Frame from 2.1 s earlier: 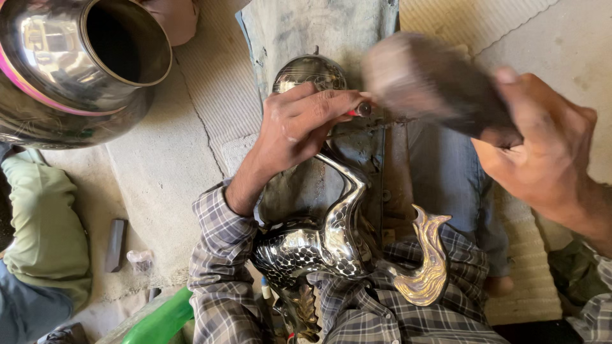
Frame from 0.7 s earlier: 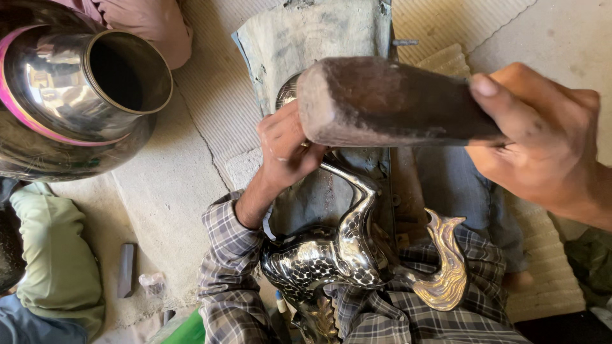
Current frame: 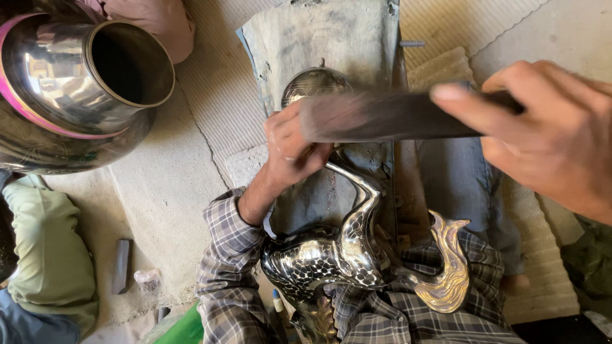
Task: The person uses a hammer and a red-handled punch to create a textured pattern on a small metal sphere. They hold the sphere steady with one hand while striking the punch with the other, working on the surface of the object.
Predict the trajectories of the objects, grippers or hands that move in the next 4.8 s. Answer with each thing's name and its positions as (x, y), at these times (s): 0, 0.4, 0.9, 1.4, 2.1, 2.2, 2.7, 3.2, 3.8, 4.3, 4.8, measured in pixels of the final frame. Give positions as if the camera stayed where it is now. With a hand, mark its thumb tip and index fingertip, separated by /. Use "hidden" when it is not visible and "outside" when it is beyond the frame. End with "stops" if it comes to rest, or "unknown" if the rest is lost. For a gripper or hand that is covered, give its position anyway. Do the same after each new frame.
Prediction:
dark wooden mallet: (411, 116) (415, 113) (453, 54) (402, 104) (434, 84) (428, 99) (435, 47) (396, 90) (439, 76) (450, 55) (424, 67)
red-handled punch: hidden hidden (341, 117) hidden hidden hidden (343, 117) hidden hidden (337, 102) (349, 103)
left hand: (331, 129)/(339, 122) (333, 127)/(342, 119) (344, 120)/(341, 100) (334, 131)/(336, 123) (353, 126)/(357, 112) (344, 134)/(352, 120) (352, 128)/(339, 111) (346, 132)/(343, 125) (362, 128)/(358, 114) (353, 112)/(341, 90) (359, 126)/(351, 108)
right hand: (478, 109)/(445, 83) (492, 116)/(454, 86) (491, 101)/(454, 62) (491, 105)/(431, 68) (513, 101)/(469, 55) (524, 95)/(458, 60) (522, 74)/(458, 49) (508, 95)/(441, 52) (549, 71)/(484, 40) (537, 65)/(490, 5) (532, 45)/(471, 13)

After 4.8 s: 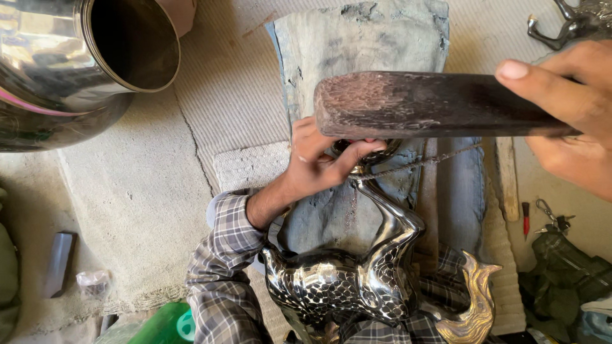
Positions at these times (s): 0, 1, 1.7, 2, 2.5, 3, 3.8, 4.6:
dark wooden mallet: (445, 105) (508, 70) (517, 65) (464, 114) (479, 98) (478, 107) (503, 71) (522, 56)
red-handled punch: (369, 126) (391, 131) (390, 129) (388, 131) (385, 135) (390, 133) (399, 130) (397, 125)
left hand: (373, 150)/(372, 132) (382, 148)/(388, 122) (382, 145)/(391, 118) (383, 145)/(390, 130) (386, 147)/(392, 128) (381, 142)/(392, 132) (393, 146)/(400, 120) (389, 144)/(395, 114)
right hand: (538, 106)/(508, 71) (551, 111)/(529, 77) (544, 124)/(517, 80) (560, 121)/(516, 81) (545, 123)/(512, 85) (551, 120)/(522, 82) (554, 112)/(524, 76) (566, 103)/(530, 65)

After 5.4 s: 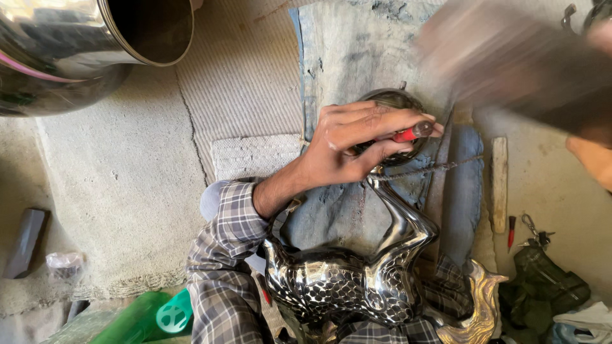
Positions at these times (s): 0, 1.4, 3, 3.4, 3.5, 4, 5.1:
dark wooden mallet: (521, 72) (500, 106) (527, 108) (524, 108) (550, 71) (587, 30) (478, 113)
red-handled punch: (410, 134) (409, 139) (414, 135) (414, 116) (414, 111) (400, 127) hidden
left hand: (401, 151)/(410, 120) (407, 155)/(419, 133) (417, 148)/(440, 122) (419, 141)/(437, 112) (413, 135)/(424, 98) (398, 151)/(407, 118) (391, 150)/(400, 129)
right hand: (581, 125)/(542, 86) (572, 121)/(542, 86) (580, 111)/(542, 79) (584, 112)/(544, 81) (584, 114)/(545, 82) (579, 122)/(539, 90) (570, 119)/(535, 96)

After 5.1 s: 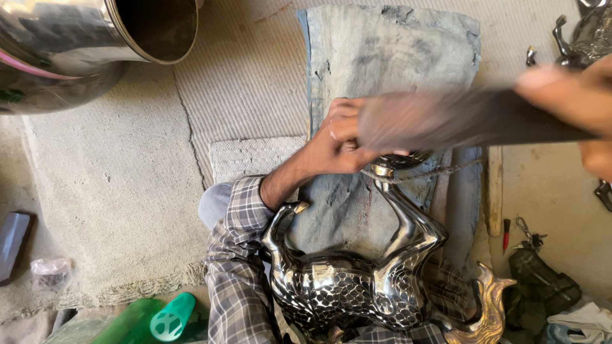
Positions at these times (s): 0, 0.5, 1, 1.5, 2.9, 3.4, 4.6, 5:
dark wooden mallet: (473, 118) (493, 105) (506, 92) (482, 119) (492, 171) (460, 159) (446, 139) (442, 131)
red-handled punch: hidden (399, 141) (396, 140) hidden (347, 106) (376, 142) (377, 146) (382, 142)
metal horse figurine on a sphere: (354, 289) (354, 289) (354, 289) (354, 289) (354, 289) (343, 278) (348, 281) (348, 281)
left hand: (391, 154)/(401, 133) (393, 154)/(407, 127) (390, 153)/(405, 134) (392, 153)/(407, 131) (358, 130)/(357, 86) (364, 148)/(389, 124) (357, 151)/(387, 135) (358, 147)/(392, 128)
right hand: (561, 126)/(528, 103) (571, 119)/(527, 91) (569, 117)/(526, 90) (566, 116)/(526, 85) (437, 180)/(452, 181) (420, 199)/(438, 196) (435, 173)/(470, 156) (434, 167)/(467, 145)

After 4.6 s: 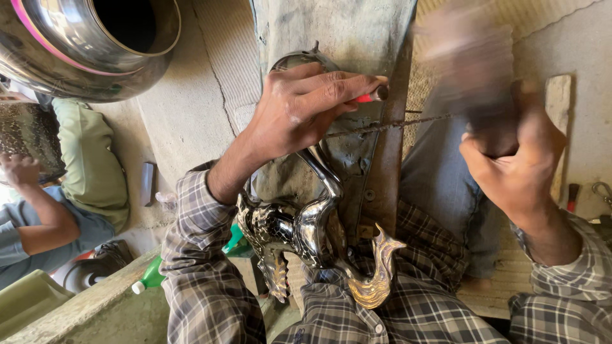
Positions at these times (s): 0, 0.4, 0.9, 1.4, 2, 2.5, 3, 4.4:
dark wooden mallet: (478, 76) (475, 65) (536, 60) (432, 86) (573, 104) (528, 60) (431, 79) (504, 34)
left hand: (350, 104)/(367, 83) (349, 100)/(371, 75) (351, 102)/(380, 76) (349, 97)/(366, 76) (350, 105)/(359, 77) (352, 103)/(364, 79) (356, 103)/(372, 71) (359, 109)/(369, 89)
right hand: (472, 123)/(501, 97) (472, 115)/(500, 82) (477, 111)/(503, 73) (467, 114)/(494, 74) (491, 122)/(535, 84) (496, 115)/(499, 80) (488, 105)/(531, 42) (497, 90)/(470, 51)

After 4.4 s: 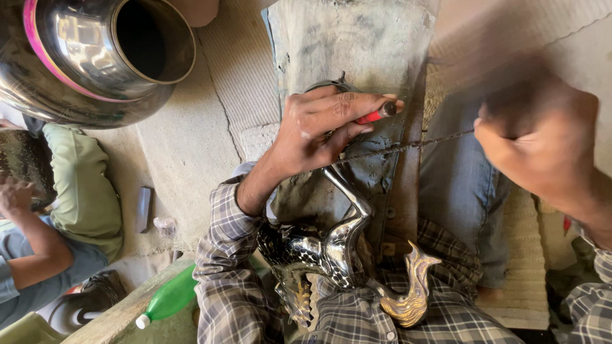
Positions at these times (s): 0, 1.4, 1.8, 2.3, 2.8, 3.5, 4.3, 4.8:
dark wooden mallet: (497, 62) (534, 140) (561, 82) (438, 95) (448, 78) (494, 75) (494, 110) (493, 112)
red-handled punch: (372, 116) (363, 111) (365, 112) (372, 112) (378, 110) (386, 112) (391, 114) (396, 116)
left hand: (367, 130)/(379, 112) (363, 126)/(369, 93) (368, 129)/(380, 100) (375, 128)/(386, 95) (376, 129)/(387, 100) (382, 133)/(394, 101) (386, 131)/(405, 98) (387, 130)/(408, 104)
right hand: (493, 111)/(469, 77) (468, 154)/(507, 134) (495, 146)/(553, 101) (496, 129)/(516, 73) (505, 125)/(513, 52) (527, 125)/(517, 60) (549, 143)/(567, 77) (546, 139)/(558, 76)

